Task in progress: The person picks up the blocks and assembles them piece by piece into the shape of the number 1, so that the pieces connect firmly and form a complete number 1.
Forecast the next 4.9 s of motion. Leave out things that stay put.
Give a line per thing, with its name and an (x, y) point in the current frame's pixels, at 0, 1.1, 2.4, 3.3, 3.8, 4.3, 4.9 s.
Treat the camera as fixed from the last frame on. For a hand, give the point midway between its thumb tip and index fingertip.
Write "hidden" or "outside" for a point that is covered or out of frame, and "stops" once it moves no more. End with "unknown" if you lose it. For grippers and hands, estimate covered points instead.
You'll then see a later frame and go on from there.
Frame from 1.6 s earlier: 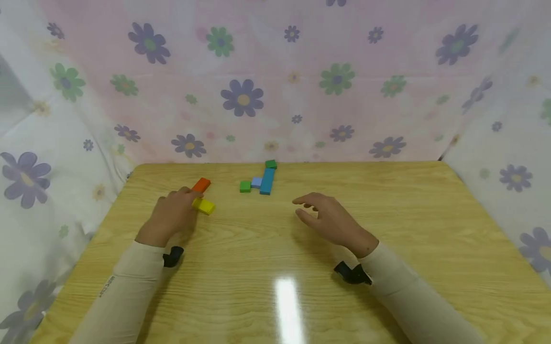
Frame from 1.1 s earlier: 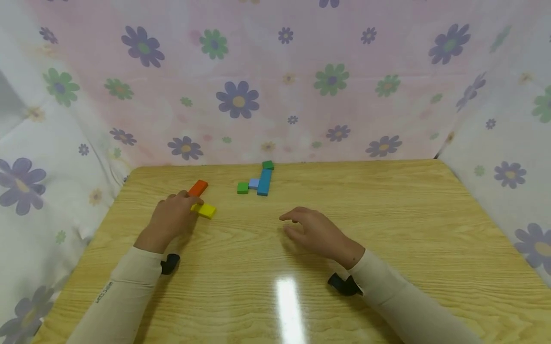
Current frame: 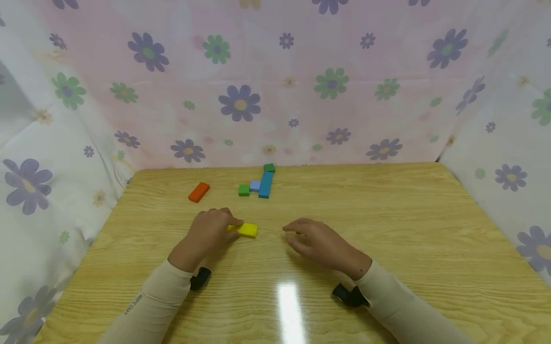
long yellow block: (241, 228) (274, 240) (279, 244) stops
left hand: (247, 232) (273, 243) (279, 247) (231, 205) (213, 200) (210, 202) (212, 204)

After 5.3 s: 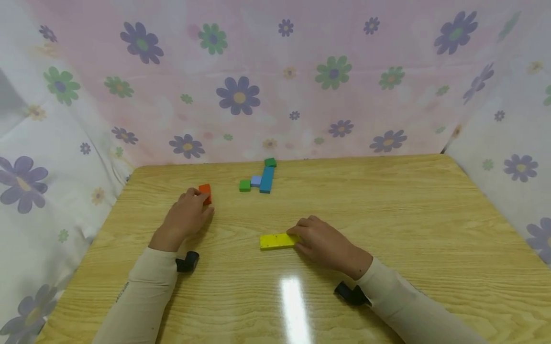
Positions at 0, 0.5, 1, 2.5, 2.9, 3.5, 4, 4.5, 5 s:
red rectangular block: (205, 194) (210, 196) (220, 199) (256, 210) (266, 214) (272, 219) (274, 220) (275, 223) (277, 224)
left hand: (215, 202) (218, 204) (229, 206) (264, 224) (274, 231) (278, 237) stops

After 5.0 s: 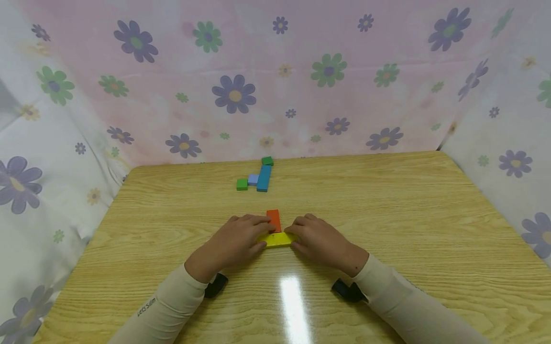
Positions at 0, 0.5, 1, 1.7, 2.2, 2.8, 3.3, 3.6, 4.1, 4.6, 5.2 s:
right hand: (294, 240) (294, 241) (294, 240) (295, 233) (291, 211) (281, 196) (274, 192) (274, 191) (275, 193) (274, 194) (277, 199)

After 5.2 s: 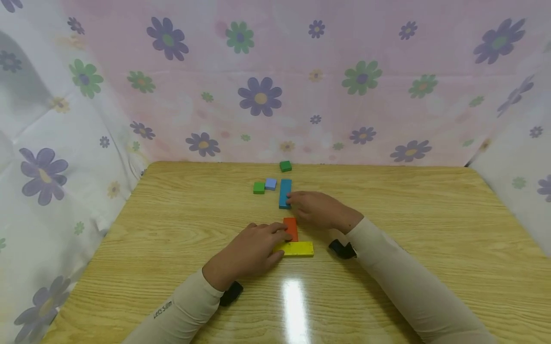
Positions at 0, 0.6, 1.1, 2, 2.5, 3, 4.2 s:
right hand: (295, 207) (298, 212) (300, 216) stops

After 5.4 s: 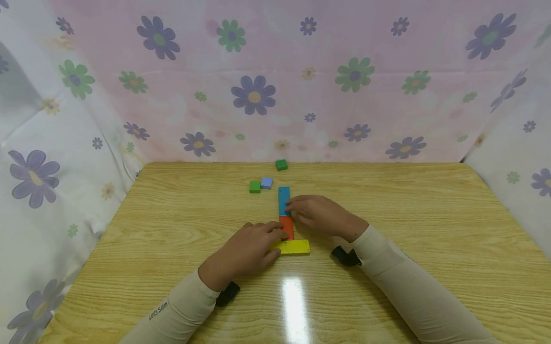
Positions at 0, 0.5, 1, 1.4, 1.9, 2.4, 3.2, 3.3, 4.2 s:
right hand: (295, 215) (296, 214) (297, 211) (299, 201) (299, 197) (297, 194) (296, 185) (295, 183) (288, 174)

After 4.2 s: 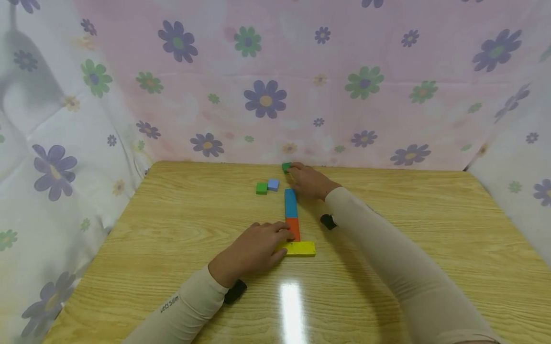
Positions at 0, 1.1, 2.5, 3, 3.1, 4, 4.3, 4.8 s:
small dark green block: (288, 167) (287, 170) (289, 181) stops
left hand: (296, 245) (296, 245) (296, 246) (296, 246) (296, 246) (294, 242) (288, 218) (284, 201)
right hand: (294, 177) (294, 177) (297, 188) stops

